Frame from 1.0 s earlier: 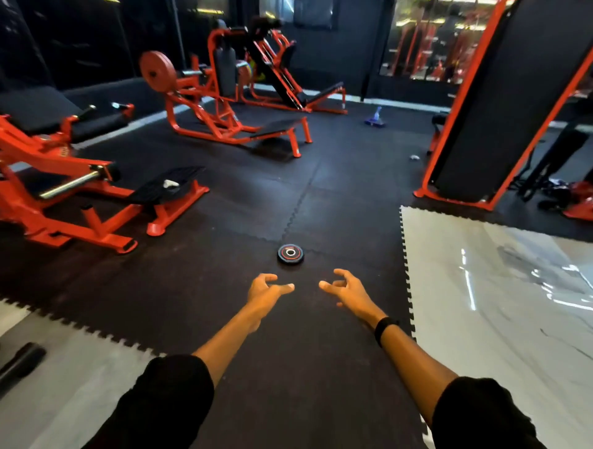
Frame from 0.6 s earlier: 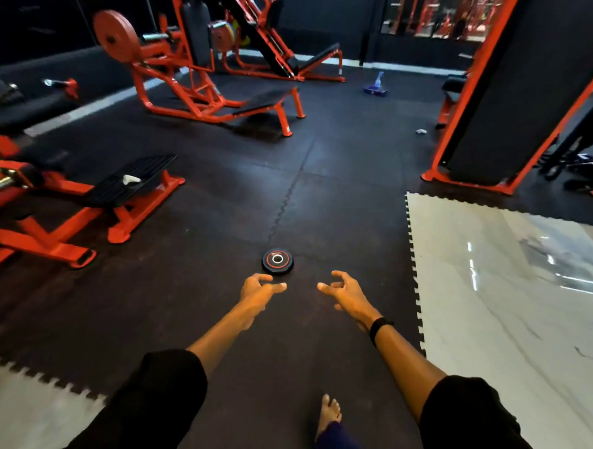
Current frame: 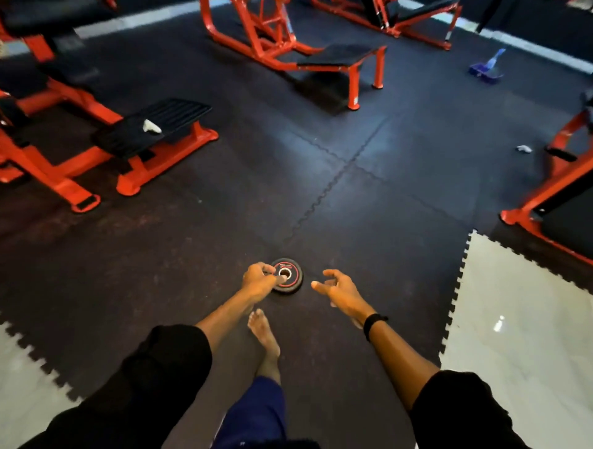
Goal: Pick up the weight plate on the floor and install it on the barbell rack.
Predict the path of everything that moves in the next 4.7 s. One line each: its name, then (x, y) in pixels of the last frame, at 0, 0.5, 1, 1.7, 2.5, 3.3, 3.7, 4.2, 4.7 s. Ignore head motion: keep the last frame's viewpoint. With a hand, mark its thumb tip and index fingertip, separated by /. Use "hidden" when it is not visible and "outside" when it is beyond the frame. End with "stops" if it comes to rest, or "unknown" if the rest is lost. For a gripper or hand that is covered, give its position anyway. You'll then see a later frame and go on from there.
black weight plate with red ring: (285, 275) (285, 275) (285, 275) (286, 273) (326, 144) outside outside hidden hidden
left hand: (287, 274)/(277, 270) (281, 247)/(271, 247) (277, 274)/(264, 275) (281, 262)/(272, 272) (323, 138)/(308, 146) outside outside unknown
right hand: (310, 280)/(322, 271) (302, 235)/(309, 238) (288, 273)/(300, 271) (289, 263)/(300, 271) (335, 140)/(339, 143) outside outside unknown

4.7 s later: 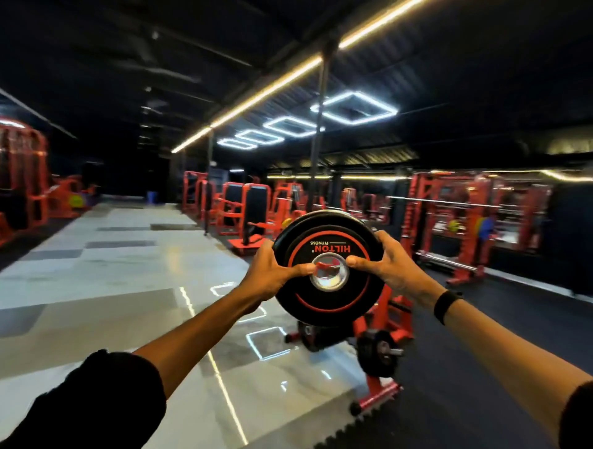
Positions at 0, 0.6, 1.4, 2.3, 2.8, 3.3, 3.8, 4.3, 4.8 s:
black weight plate with red ring: (329, 269) (414, 258) (437, 246) (406, 252) (390, 256) (379, 265) (371, 269) (368, 269) (355, 270)
left hand: (315, 269)/(292, 245) (407, 254)/(392, 248) (431, 249)/(425, 240) (405, 250)/(396, 249) (391, 255)/(380, 257) (381, 266)/(376, 270) (375, 271)/(374, 274) (372, 272)/(372, 272) (360, 272)/(361, 272)
right hand: (350, 261)/(358, 242) (427, 254)/(432, 243) (444, 243)/(448, 238) (410, 252)/(408, 248) (392, 254)/(387, 251) (379, 263)/(375, 259) (371, 267)/(365, 264) (367, 268)/(363, 265) (353, 270)/(346, 264)

